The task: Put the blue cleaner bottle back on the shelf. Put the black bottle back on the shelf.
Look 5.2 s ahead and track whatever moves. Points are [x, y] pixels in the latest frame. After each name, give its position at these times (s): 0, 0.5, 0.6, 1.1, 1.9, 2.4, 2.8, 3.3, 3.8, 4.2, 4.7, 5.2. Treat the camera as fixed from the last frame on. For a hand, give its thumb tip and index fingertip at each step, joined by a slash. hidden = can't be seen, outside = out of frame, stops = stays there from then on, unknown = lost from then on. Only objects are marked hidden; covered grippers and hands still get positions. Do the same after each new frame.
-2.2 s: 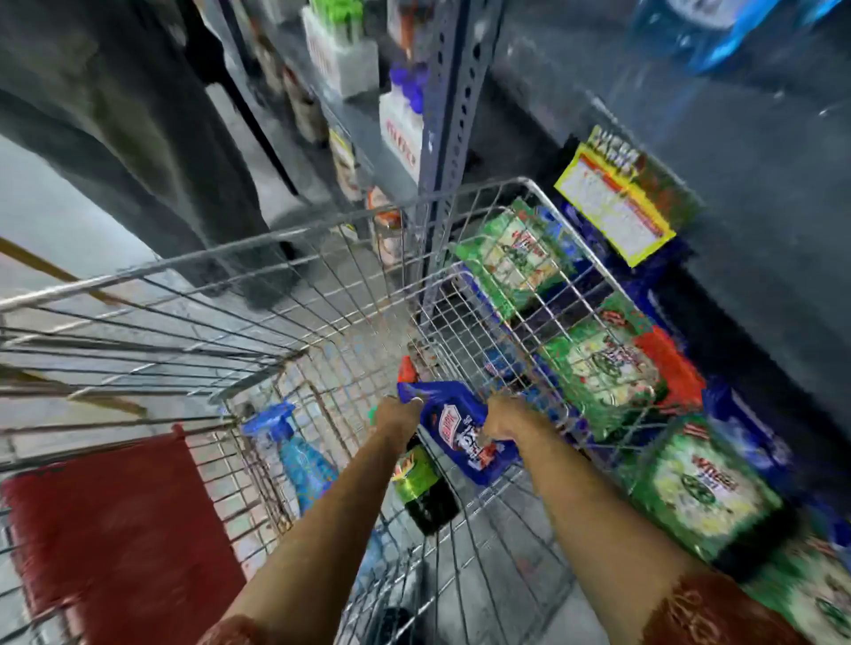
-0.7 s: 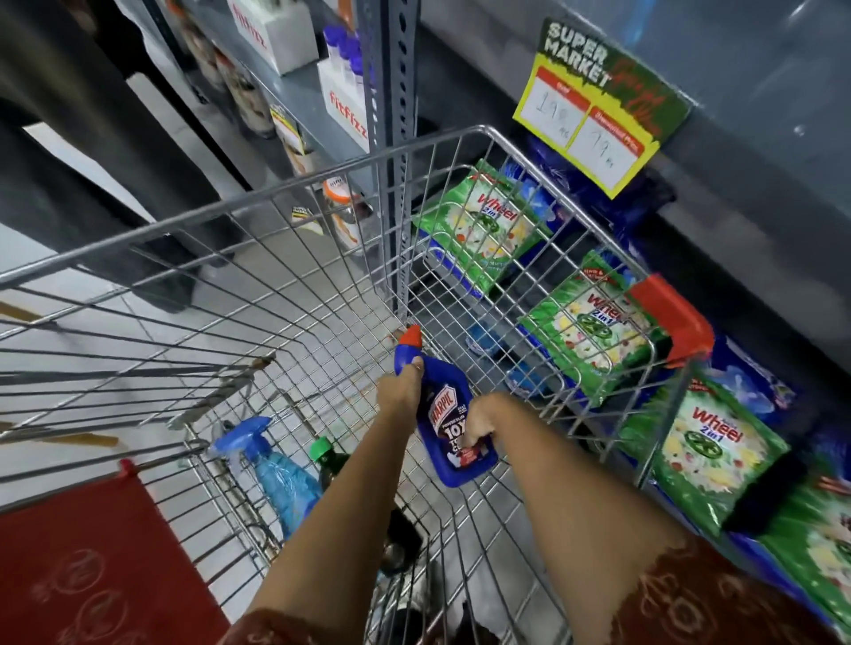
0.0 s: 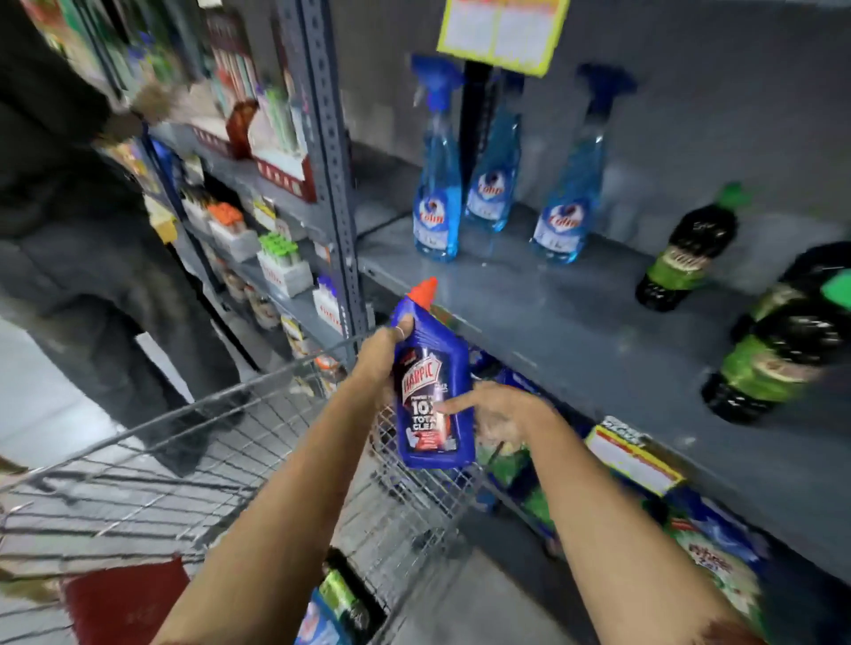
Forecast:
blue Harpic cleaner bottle: [431, 386] [723, 413] [810, 436] outside outside outside stops
black Sunny bottle with green cap: [346, 596] [346, 596] [346, 596] [346, 596] [346, 596] [346, 596] [346, 596] [337, 584] [339, 582] [330, 509] [409, 433] [598, 435]
left hand: [414, 322]/[425, 329] [727, 309]/[716, 318] [828, 331]/[794, 338] outside outside [565, 369]/[577, 379] [325, 468]/[334, 464] [309, 535]/[295, 543] [317, 529]/[311, 540] [319, 442]/[307, 463] [423, 309]/[375, 321] [591, 301]/[579, 297]
right hand: [433, 414]/[426, 400] [773, 501]/[734, 457] [816, 500]/[802, 474] outside outside [642, 462]/[645, 464] [373, 462]/[375, 462] [340, 594]/[363, 572] [336, 612]/[357, 583] [338, 545]/[342, 530] [404, 490]/[395, 443] [595, 500]/[551, 441]

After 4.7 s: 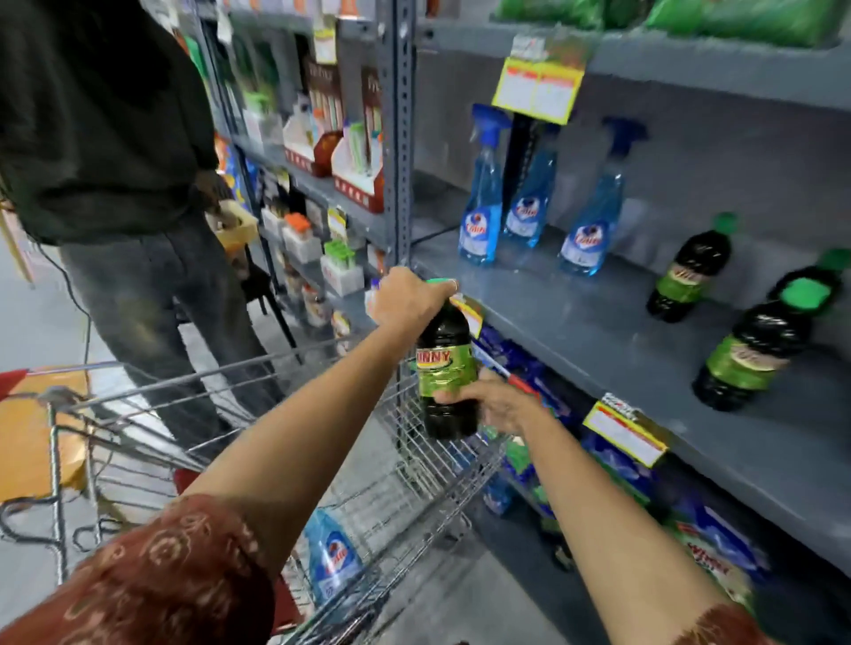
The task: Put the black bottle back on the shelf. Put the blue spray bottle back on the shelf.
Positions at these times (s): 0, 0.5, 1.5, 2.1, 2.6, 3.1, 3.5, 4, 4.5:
black Sunny bottle with green cap: [447, 364] [585, 371] [645, 301] stops
blue Colin spray bottle: [330, 556] [330, 556] [330, 556] [330, 556] [330, 556] [329, 546] [346, 579] [355, 577] [359, 464]
left hand: [464, 281]/[428, 291] [584, 278]/[578, 278] [661, 260]/[667, 241] [610, 281]/[605, 271] [388, 370]/[390, 367] [298, 472]/[295, 475] [314, 515]/[309, 539] [322, 503]/[322, 532] [338, 411]/[336, 426]
right hand: [438, 410]/[434, 381] [576, 415]/[551, 384] [613, 323]/[640, 311] [608, 361]/[625, 356] [432, 413]/[440, 402] [336, 490]/[348, 484] [342, 559]/[355, 549] [350, 562]/[352, 559] [348, 487]/[349, 478]

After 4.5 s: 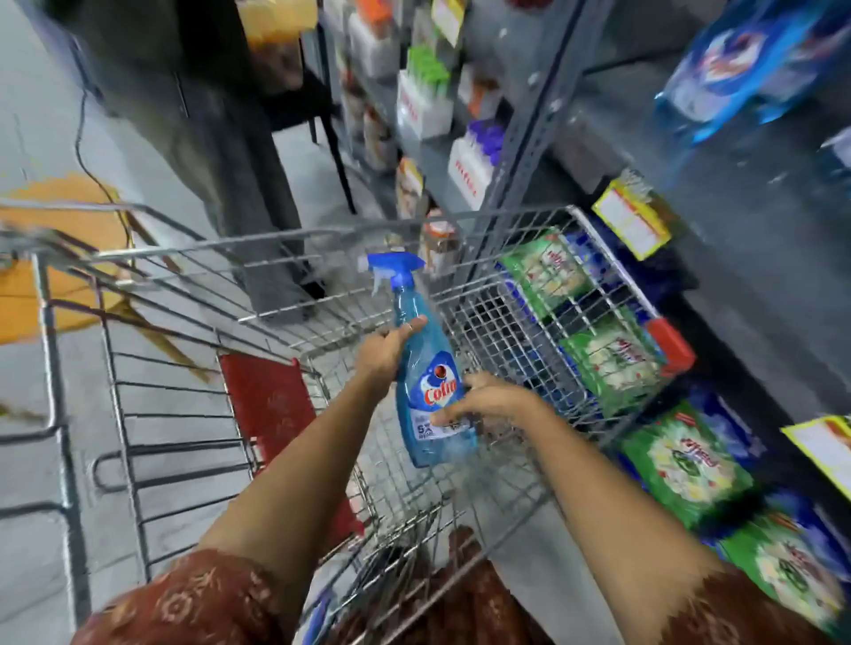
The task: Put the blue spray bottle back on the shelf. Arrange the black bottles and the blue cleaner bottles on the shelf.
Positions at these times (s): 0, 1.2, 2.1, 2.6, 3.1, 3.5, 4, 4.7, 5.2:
blue Colin spray bottle: [429, 372] outside outside outside outside outside [849, 122] stops
blue Colin spray bottle: [725, 64] [725, 64] [725, 64] [751, 4] outside outside outside stops
left hand: [428, 323]/[421, 339] outside outside [725, 133]/[681, 74] [719, 128]/[672, 70] [728, 137]/[662, 86] outside/[845, 195] outside outside
right hand: [434, 427]/[434, 411] [788, 348]/[836, 308] [787, 185]/[842, 180] [765, 211]/[801, 211] [763, 210]/[795, 214] [774, 220]/[823, 213] outside outside outside

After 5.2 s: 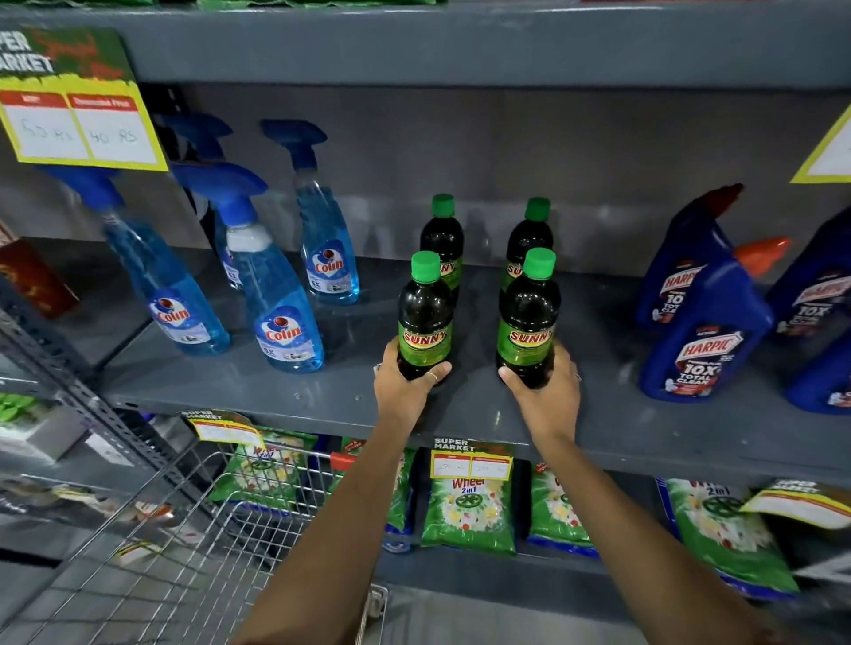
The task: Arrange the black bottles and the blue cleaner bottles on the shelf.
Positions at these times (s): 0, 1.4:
blue Harpic cleaner bottle: [707, 332] [799, 332]
black Sunny bottle with green cap: [424, 319] [465, 329]
blue Harpic cleaner bottle: [824, 379] outside
left hand: [449, 366]/[409, 336] [749, 386]/[648, 343]
right hand: [502, 369]/[547, 338] [801, 394]/outside

